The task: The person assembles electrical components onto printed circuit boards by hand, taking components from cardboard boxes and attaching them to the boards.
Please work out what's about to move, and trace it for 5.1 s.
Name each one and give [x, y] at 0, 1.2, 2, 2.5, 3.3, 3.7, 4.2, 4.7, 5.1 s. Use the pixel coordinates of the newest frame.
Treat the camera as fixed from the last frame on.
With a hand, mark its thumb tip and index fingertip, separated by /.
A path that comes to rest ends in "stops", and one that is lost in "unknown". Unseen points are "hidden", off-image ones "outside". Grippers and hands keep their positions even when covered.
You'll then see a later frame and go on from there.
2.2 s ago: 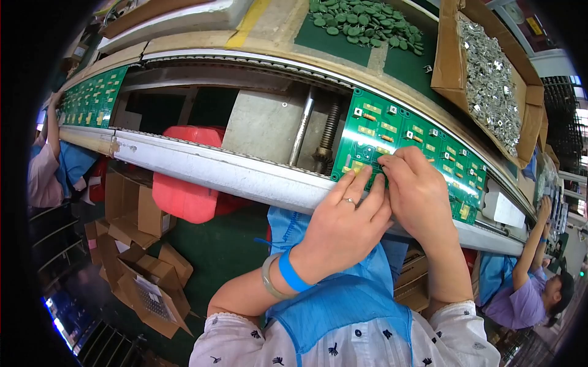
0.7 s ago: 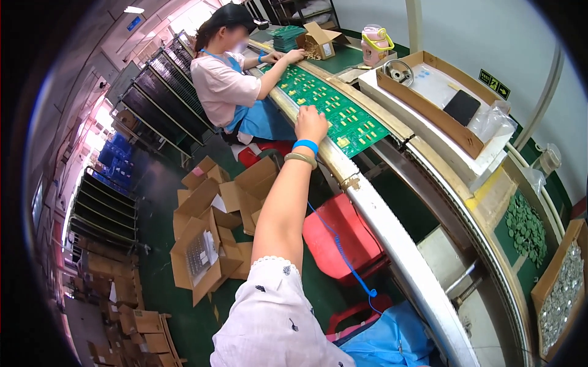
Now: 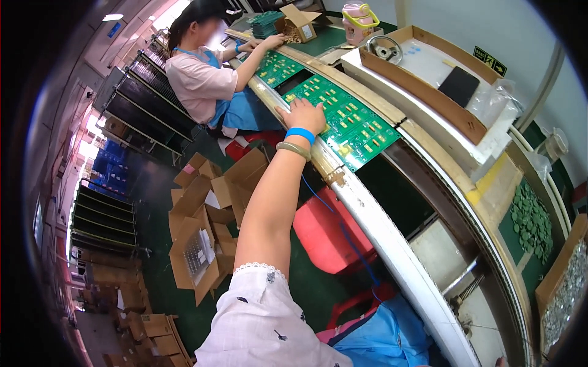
green circuit board panel: [340, 119] [469, 266] [492, 333] stops
small metal terminal clip: hidden hidden hidden [553, 330] [522, 347] [523, 347] hidden hidden hidden
small metal terminal clip: hidden hidden hidden [556, 303] [540, 331] [527, 340] [522, 350] [522, 351] [524, 343]
left hand: [319, 105]/[301, 101] [468, 272]/[440, 271] [548, 315]/[553, 308] [554, 310]/[558, 297] [540, 333]/[543, 326] [528, 341]/[531, 333] [527, 345]/[522, 344] [528, 349]/[516, 349] [529, 343]/[517, 343]
right hand: [495, 366]/[501, 360] outside/[498, 365] [546, 320]/[551, 313] [550, 333]/[554, 327] [521, 351]/[524, 347] [521, 352]/[524, 347] [518, 357]/[529, 349] [520, 356]/[527, 346] [532, 358]/[534, 350]

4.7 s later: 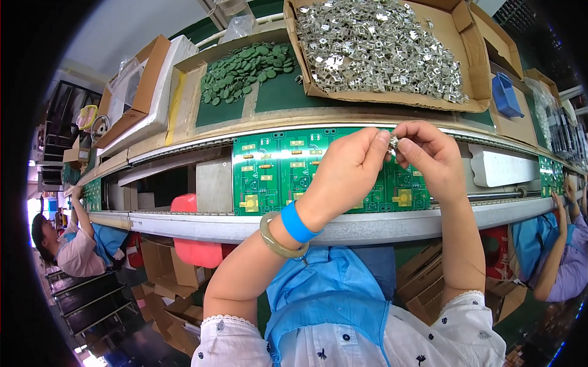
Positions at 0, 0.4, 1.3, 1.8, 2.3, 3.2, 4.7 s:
small metal terminal clip: [391, 143] [377, 137] [334, 146] [342, 153] [341, 152] stops
small metal terminal clip: hidden [417, 133] [388, 151] stops
small metal terminal clip: hidden hidden hidden hidden hidden [405, 81] [369, 135]
small metal terminal clip: hidden hidden hidden hidden hidden [397, 79] [325, 102]
left hand: [388, 135]/[382, 151] [379, 130]/[372, 146] [329, 150]/[328, 141] [338, 157]/[336, 148] [374, 100]/[371, 91] [393, 81]/[392, 75] [310, 89]/[336, 94]
right hand: [394, 151]/[394, 131] [423, 131]/[415, 123] [393, 156]/[395, 146] [391, 158]/[396, 147] [411, 91]/[410, 85] [412, 86]/[411, 74] [376, 140]/[374, 132]

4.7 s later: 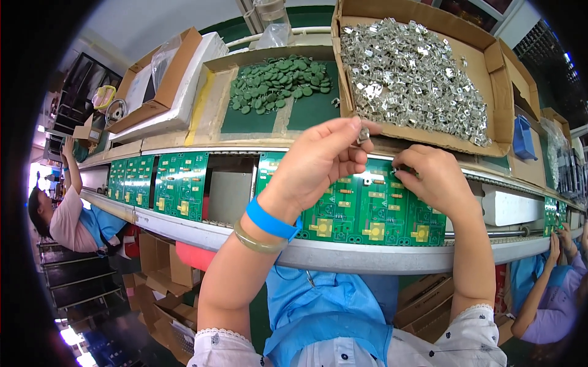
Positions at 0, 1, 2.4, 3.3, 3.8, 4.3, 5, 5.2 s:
small metal terminal clip: hidden [376, 164] [347, 166] hidden hidden [347, 166] stops
small metal terminal clip: [364, 135] [371, 163] [321, 178] hidden hidden hidden [314, 179] [314, 179]
small metal terminal clip: hidden hidden hidden hidden hidden [416, 77] [257, 162] [261, 170]
small metal terminal clip: hidden hidden hidden hidden hidden [431, 99] [384, 122] [330, 150]
left hand: [352, 119]/[374, 128] [367, 139]/[374, 166] [313, 183]/[317, 174] [364, 144]/[367, 135] [427, 104]/[428, 101] [409, 82]/[407, 76] [260, 167]/[264, 149] [264, 175]/[266, 161]
right hand: [402, 176]/[401, 168] [380, 176]/[382, 156] [356, 169]/[350, 158] [452, 116]/[452, 113] [436, 121]/[439, 117] [433, 102]/[432, 94] [396, 124]/[388, 112] [338, 155]/[333, 142]

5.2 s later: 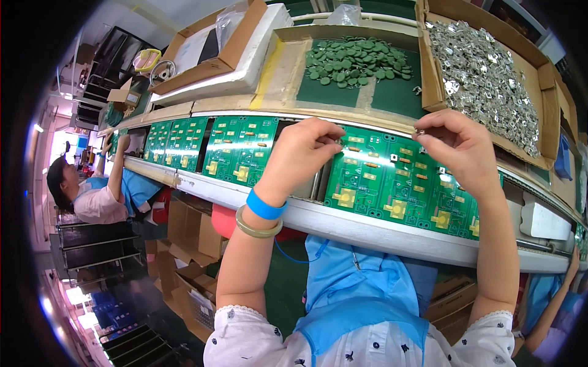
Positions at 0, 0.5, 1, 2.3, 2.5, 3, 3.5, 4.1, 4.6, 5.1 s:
small metal terminal clip: [338, 142] [345, 150] hidden [346, 151] [342, 147] stops
small metal terminal clip: [420, 132] [382, 133] hidden [374, 139] stops
green disc component: hidden hidden hidden hidden hidden hidden [414, 126] [500, 188] [507, 206] [493, 223]
handful of green disc components: hidden hidden hidden hidden hidden hidden [359, 81] [339, 68] [385, 102] hidden
left hand: [338, 147]/[342, 134] [342, 152]/[346, 143] [347, 152]/[350, 143] [341, 152]/[344, 136] [339, 111]/[338, 99] [343, 80]/[341, 73] [360, 81]/[358, 70] [343, 68]/[339, 58] [388, 69]/[402, 84] [474, 254]/[476, 238]
right hand: [423, 139]/[419, 126] [389, 141]/[385, 130] [383, 140]/[384, 133] [382, 145]/[383, 134] [385, 106]/[388, 104] [370, 84]/[371, 81] [420, 123]/[418, 118] [505, 188]/[501, 181] [507, 208]/[505, 196] [497, 227]/[497, 221]

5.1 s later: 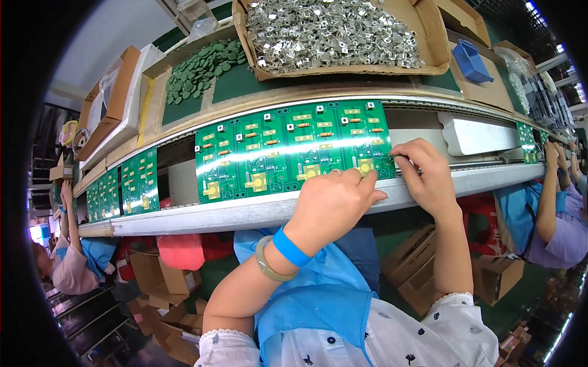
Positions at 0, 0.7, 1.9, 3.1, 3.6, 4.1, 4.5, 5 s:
green disc component: hidden hidden hidden [335, 180] [356, 151] [337, 155] [337, 156] [333, 159]
left hand: [378, 197]/[373, 179] [380, 200]/[371, 177] [382, 196]/[375, 175] [306, 131]/[358, 143] [351, 196]/[342, 185] [353, 205]/[342, 174] stops
right hand: [400, 159]/[396, 152] [393, 153]/[392, 147] [393, 152]/[389, 147] [354, 193]/[347, 176] [371, 155]/[363, 141] [348, 156]/[344, 149] [348, 157]/[346, 151] [344, 160]/[341, 154]

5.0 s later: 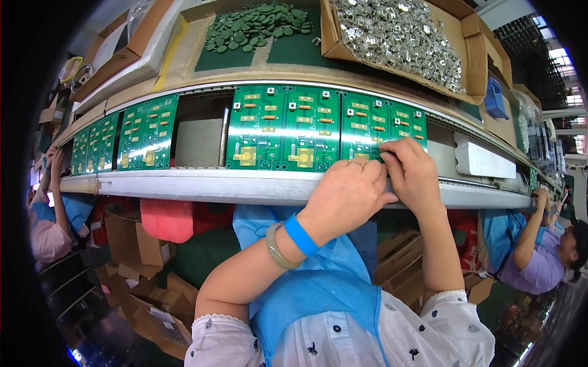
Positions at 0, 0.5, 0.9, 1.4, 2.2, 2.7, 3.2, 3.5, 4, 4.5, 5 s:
green disc component: hidden hidden hidden hidden hidden hidden hidden [299, 137] [283, 139] stops
left hand: [387, 200]/[383, 171] [393, 177]/[387, 145] [327, 150]/[336, 133] [334, 193]/[326, 172] [333, 201]/[327, 174] [328, 186]/[322, 174] [242, 166]/[297, 146] [284, 188]/[276, 163] [290, 189]/[278, 163] stops
right hand: [387, 156]/[385, 150] [394, 154]/[393, 142] [344, 194]/[342, 178] [351, 145]/[345, 137] [341, 146]/[340, 141] [340, 152]/[338, 142] [310, 213]/[302, 198] [311, 147]/[304, 137] [292, 141]/[292, 133] stops

